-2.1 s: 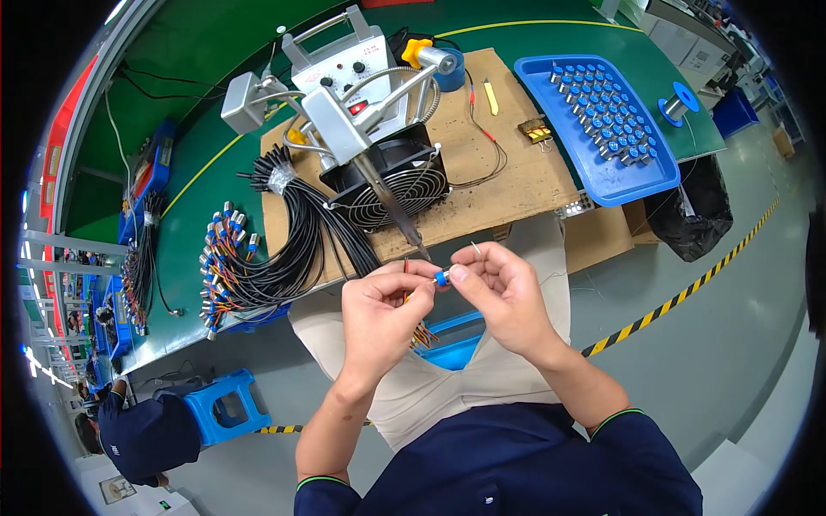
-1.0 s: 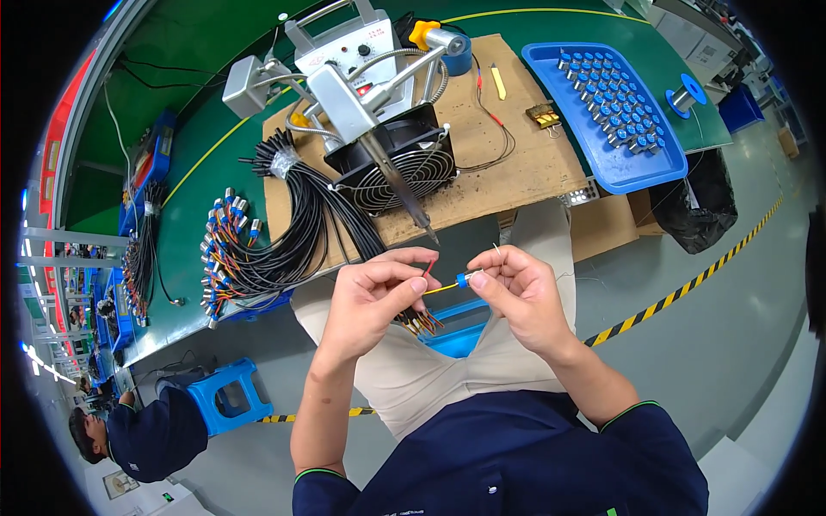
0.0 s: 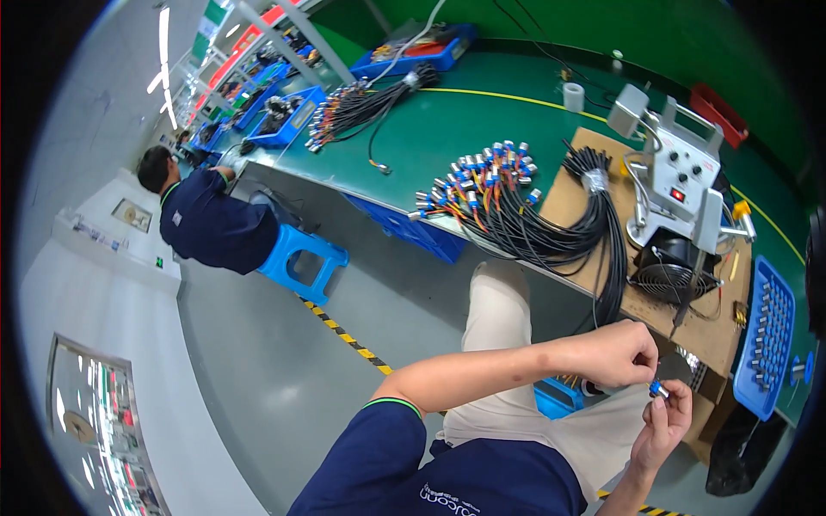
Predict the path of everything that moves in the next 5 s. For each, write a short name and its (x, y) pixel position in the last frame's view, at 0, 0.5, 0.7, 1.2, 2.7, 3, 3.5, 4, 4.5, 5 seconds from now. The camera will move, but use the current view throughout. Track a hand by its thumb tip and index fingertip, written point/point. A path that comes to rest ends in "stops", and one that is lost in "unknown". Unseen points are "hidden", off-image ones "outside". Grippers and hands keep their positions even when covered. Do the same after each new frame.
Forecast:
blue and silver metal connector: (658, 390) (659, 383) (658, 383) (658, 379) (646, 378) (647, 377) (641, 378) (653, 368) (664, 352) (664, 352)
black cable with red and yellow wires: hidden hidden hidden hidden (636, 368) (636, 366) (635, 361) (639, 352) (645, 343) (644, 343)
thin solder wire: hidden hidden hidden hidden hidden hidden hidden (689, 364) (659, 360) (660, 359)
left hand: (645, 379)/(641, 378) (646, 372)/(642, 372) (645, 374)/(642, 373) (645, 369)/(642, 368) (636, 368)/(633, 372) (637, 364)/(634, 371) (635, 362)/(636, 370) (641, 355)/(643, 363) (648, 343)/(649, 349) (646, 345)/(650, 348)
right hand: (655, 402)/(663, 386) (652, 394)/(664, 377) (655, 394)/(664, 378) (655, 393)/(666, 377) (643, 390)/(654, 370) (640, 390)/(654, 370) (635, 390)/(649, 372) (686, 382)/(684, 373) (659, 372)/(663, 372) (659, 367)/(663, 369)

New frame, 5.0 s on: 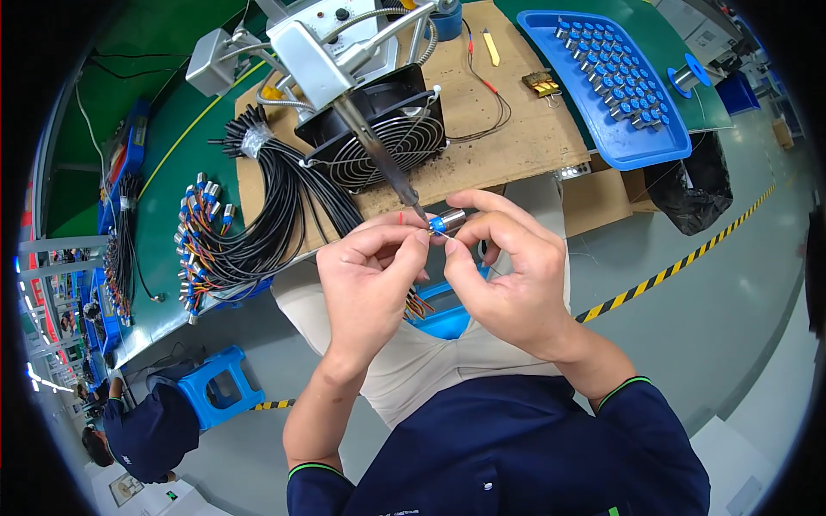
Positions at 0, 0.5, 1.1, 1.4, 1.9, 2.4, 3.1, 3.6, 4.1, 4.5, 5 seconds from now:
black cable with red and yellow wires: (413, 237) (413, 235) (412, 233) (411, 232) (410, 231) (408, 230) (408, 230) (411, 236) (412, 238) (425, 249) (426, 251)
right hand: (455, 246)/(462, 244) (455, 249)/(465, 245) (453, 247)/(466, 244) (453, 245)/(466, 243) (450, 243)/(463, 241) (447, 243)/(459, 238) (449, 247)/(462, 242) (451, 249)/(461, 247) (452, 254)/(462, 252) (457, 257)/(466, 256) (458, 259)/(469, 259)

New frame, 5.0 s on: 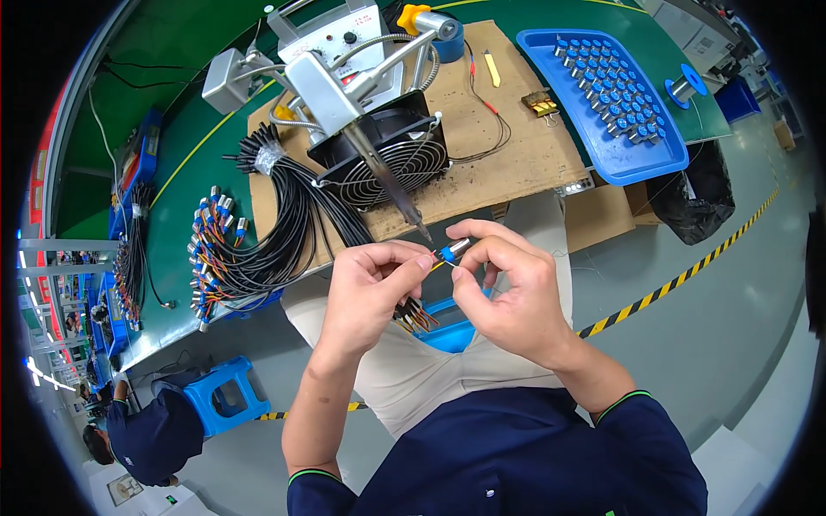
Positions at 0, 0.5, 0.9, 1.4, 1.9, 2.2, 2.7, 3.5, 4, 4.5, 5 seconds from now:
blue and silver metal connector: (454, 250) (454, 254) (451, 251) (454, 246) (451, 245) (453, 244) (450, 239) stops
black cable with red and yellow wires: (430, 267) (430, 270) (429, 267) (430, 263) (429, 262) (430, 261) (428, 257) stops
thin solder wire: (450, 264) (450, 268) (459, 254) (463, 232) (450, 254) (453, 249) (449, 253) stops
right hand: (459, 274)/(470, 274) (458, 279)/(465, 275) (468, 260)/(475, 256) (477, 246)/(475, 241) (461, 262)/(466, 261) (464, 260)/(468, 260) (461, 262)/(464, 260) (453, 258)/(462, 257) (451, 258)/(461, 254) (452, 260)/(460, 255) (454, 267)/(463, 262)

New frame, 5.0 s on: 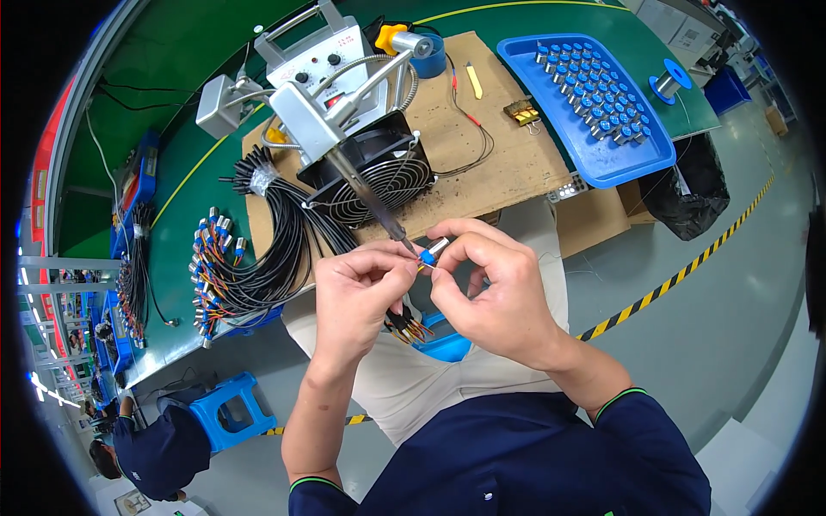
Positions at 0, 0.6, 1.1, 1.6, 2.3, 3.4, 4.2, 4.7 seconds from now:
blue and silver metal connector: (434, 250) (436, 262) (445, 291) (437, 317) hidden hidden hidden hidden
black cable with red and yellow wires: (414, 268) (416, 277) (399, 312) (393, 329) hidden hidden hidden hidden
black cable with red and yellow wires: hidden hidden hidden hidden hidden (430, 320) (442, 325) (434, 337)
thin solder wire: (430, 267) (445, 264) (463, 258) (448, 287) hidden hidden hidden hidden
left hand: (409, 268)/(414, 267) (409, 277)/(419, 276) (413, 320)/(414, 301) (395, 336)/(394, 330) (192, 258)/(190, 248) (412, 327)/(410, 311) (433, 337)/(435, 324) (430, 348)/(432, 341)
right hand: (441, 278)/(449, 274) (450, 272)/(458, 270) (450, 290)/(449, 283) (441, 295)/(450, 322) (430, 321)/(429, 338) (453, 362)/(454, 322) (451, 334)/(453, 321) (449, 325)/(448, 317)

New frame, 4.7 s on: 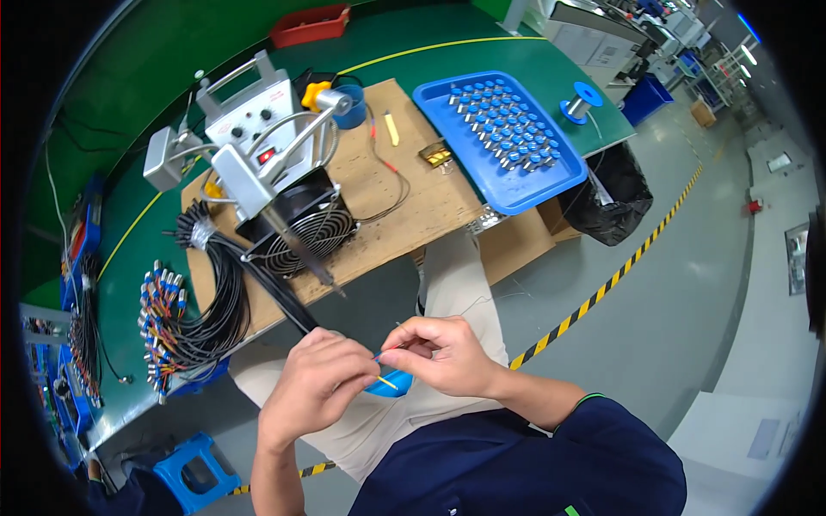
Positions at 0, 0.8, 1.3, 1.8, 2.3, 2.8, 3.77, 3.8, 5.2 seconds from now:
black cable with red and yellow wires: (372, 369) (359, 331) (355, 329) (346, 318) (339, 317) (338, 314) (335, 306) stops
blue and silver metal connector: hidden (535, 164) (508, 198) (390, 312) (369, 314) (365, 310) (366, 297) (366, 297) (360, 287)
thin solder wire: hidden hidden hidden (393, 286) hidden hidden (384, 251) (386, 249) (355, 301)
left hand: (370, 379)/(370, 372) (365, 340)/(368, 334) (363, 339)/(365, 333) (359, 327)/(362, 316) (349, 325)/(356, 321) (345, 321)/(353, 316) (342, 311)/(350, 307) (342, 310)/(350, 306) (340, 305)/(343, 299)
right hand: (384, 356)/(383, 350) (526, 169)/(544, 167) (504, 203)/(510, 197) (394, 314)/(389, 304) (376, 312)/(371, 301) (371, 308)/(369, 296) (391, 269)/(384, 263) (396, 265)/(390, 261) (365, 309)/(373, 303)

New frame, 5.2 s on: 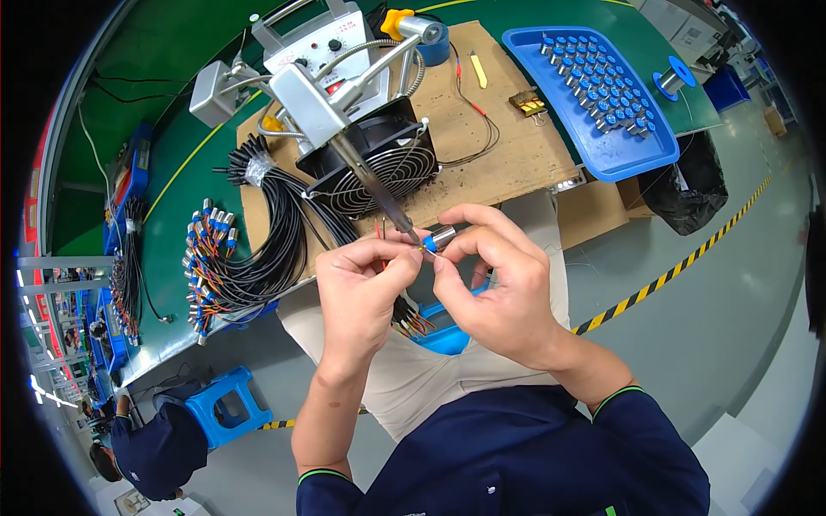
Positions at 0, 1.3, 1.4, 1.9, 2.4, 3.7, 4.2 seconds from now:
black cable with red and yellow wires: (403, 253) (404, 259) (403, 258) (406, 260) (419, 267) stops
blue and silver metal connector: (439, 239) (439, 245) (439, 244) (439, 247) (446, 259) stops
thin solder wire: (432, 254) (431, 260) (431, 260) (432, 260) (477, 223) stops
left hand: (413, 257)/(418, 250) (410, 265)/(420, 259) (411, 265)/(421, 259) (411, 268)/(420, 261) (411, 272)/(417, 265) (417, 275)/(411, 287) (417, 278)/(414, 284)
right hand: (442, 264)/(453, 259) (442, 273)/(452, 266) (442, 273)/(452, 266) (444, 266)/(453, 262) (450, 247)/(446, 251) (451, 260)/(446, 246) (454, 261)/(448, 246)

